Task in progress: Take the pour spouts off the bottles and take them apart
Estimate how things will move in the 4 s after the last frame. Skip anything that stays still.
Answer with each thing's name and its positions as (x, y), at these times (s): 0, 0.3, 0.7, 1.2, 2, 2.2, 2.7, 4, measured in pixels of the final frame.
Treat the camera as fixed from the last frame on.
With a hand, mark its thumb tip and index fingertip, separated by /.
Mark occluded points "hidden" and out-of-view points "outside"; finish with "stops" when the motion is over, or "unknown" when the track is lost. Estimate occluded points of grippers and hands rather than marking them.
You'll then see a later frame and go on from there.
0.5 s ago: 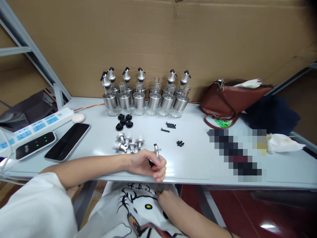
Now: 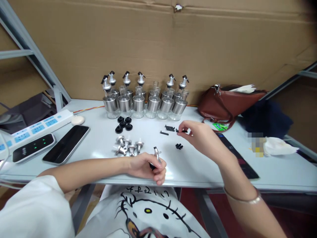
black spout lever: (182, 131) (173, 130) (172, 131) (174, 130) hidden hidden hidden (170, 128)
left hand: (160, 168)/(153, 171) (162, 168)/(154, 171) (162, 169)/(155, 171) (164, 169)/(155, 171) (164, 160)/(151, 168) (165, 162)/(152, 169) (163, 163)/(151, 168) (165, 168)/(150, 169)
right hand: (179, 134)/(180, 135) (170, 132)/(170, 132) (170, 133)/(168, 133) (174, 132)/(171, 133) (170, 132)/(168, 134) (172, 134)/(169, 136) (171, 133)/(170, 136) (156, 149)/(170, 154)

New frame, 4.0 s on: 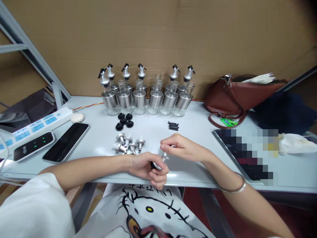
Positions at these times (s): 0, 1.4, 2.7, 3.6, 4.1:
silver pour spout body: (165, 157) (163, 158) (150, 165) (158, 136) (165, 120)
small black spout cap: (163, 146) (180, 138) hidden hidden hidden
black rubber stopper: (155, 166) (156, 169) hidden (155, 137) (144, 119)
left hand: (167, 170)/(151, 170) (169, 176)/(156, 173) (169, 204)/(145, 175) (146, 136)/(147, 138) (136, 120)/(143, 118)
right hand: (158, 148)/(173, 154) (179, 135)/(179, 139) (148, 165)/(163, 165) (155, 124)/(170, 139) (163, 111)/(174, 128)

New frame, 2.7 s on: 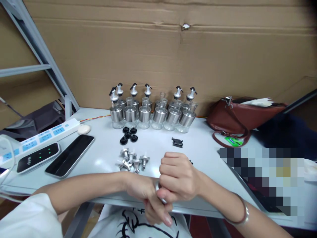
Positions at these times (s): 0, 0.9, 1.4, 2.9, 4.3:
silver pour spout body: (158, 188) (165, 155) (172, 140) (156, 158) (152, 165)
black rubber stopper: hidden (161, 155) (151, 136) (141, 135) (140, 138)
glass bottle with steel sleeve: (117, 116) (117, 116) (117, 116) (117, 116) (110, 115)
left hand: (179, 237)/(151, 198) (151, 153)/(152, 155) (141, 135)/(148, 134) (139, 133)/(141, 133) (115, 103)/(111, 98)
right hand: (156, 188)/(170, 187) (161, 142)/(176, 158) (169, 130)/(179, 146) (160, 156)/(159, 160) (175, 133)/(172, 134)

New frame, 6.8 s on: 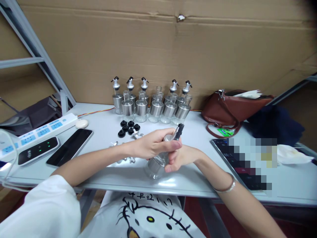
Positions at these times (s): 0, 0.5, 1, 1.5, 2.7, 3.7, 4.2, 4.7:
glass bottle with steel sleeve: (158, 164) (164, 169) (163, 161) (163, 162) (164, 166) (168, 165) stops
silver pour spout body: (173, 139) (179, 147) (176, 142) (176, 143) (176, 148) (180, 144) stops
black spout lever: (178, 132) (186, 141) (183, 135) (182, 136) (191, 142) (185, 132) stops
left hand: (190, 146)/(177, 149) (191, 163)/(181, 147) (142, 133)/(147, 137) (146, 151)/(153, 135) (172, 183)/(179, 167) (176, 180)/(184, 164) stops
right hand: (161, 173)/(178, 162) (173, 181)/(164, 164) (176, 180)/(154, 156) (184, 170)/(160, 138) (175, 145)/(176, 148) (186, 138)/(183, 137) (185, 136)/(185, 141) (184, 133)/(182, 135)

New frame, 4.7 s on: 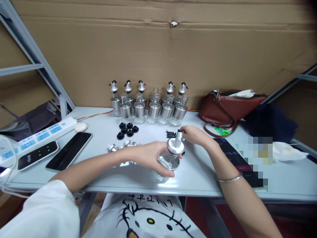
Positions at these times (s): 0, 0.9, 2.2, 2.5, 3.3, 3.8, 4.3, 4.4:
glass bottle with steel sleeve: (166, 164) (159, 202) (114, 110) stops
silver pour spout body: (176, 143) (187, 144) (184, 115) (183, 116) (162, 136) (160, 146) (162, 145) (162, 145)
black spout lever: (181, 132) hidden (178, 137) stops
small black spout cap: (180, 131) (187, 129) hidden hidden hidden hidden (162, 135) (161, 135)
black rubber stopper: (174, 152) (181, 159) (180, 117) (180, 119) (161, 143) (158, 153) (162, 152) (162, 152)
left hand: (174, 179)/(181, 162) (157, 212)/(175, 209) (122, 106)/(117, 103) unknown
right hand: (181, 133)/(180, 136) (184, 152)/(173, 160) (187, 107)/(180, 113) (185, 108)/(179, 114) (160, 136)/(161, 130) (157, 142)/(159, 145) (160, 136)/(167, 141) (160, 135)/(166, 140)

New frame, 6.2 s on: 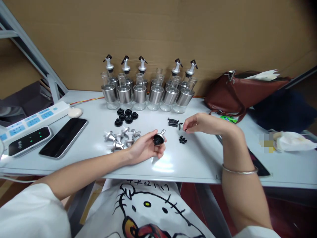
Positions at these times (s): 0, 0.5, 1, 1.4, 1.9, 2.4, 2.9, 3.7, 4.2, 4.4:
silver pour spout body: (161, 134) (162, 134) (162, 134) (162, 135) (162, 134) (161, 138) (161, 135) (163, 128) (143, 143) (140, 138)
small black spout cap: (185, 130) (182, 135) (181, 137) (180, 139) (180, 139) (180, 139) (180, 139) (180, 139) hidden hidden
black rubber stopper: (158, 139) (158, 139) (158, 140) (158, 141) (158, 135) (158, 138) (155, 135) (115, 113) (114, 114) hidden
right hand: (185, 131)/(185, 132) (189, 138)/(181, 136) (187, 137)/(181, 139) (180, 130)/(176, 131) (163, 136)/(165, 135) (161, 145)/(168, 151) (162, 138)/(175, 146) (165, 131)/(164, 134) (148, 144)/(144, 142) (144, 142)/(142, 139)

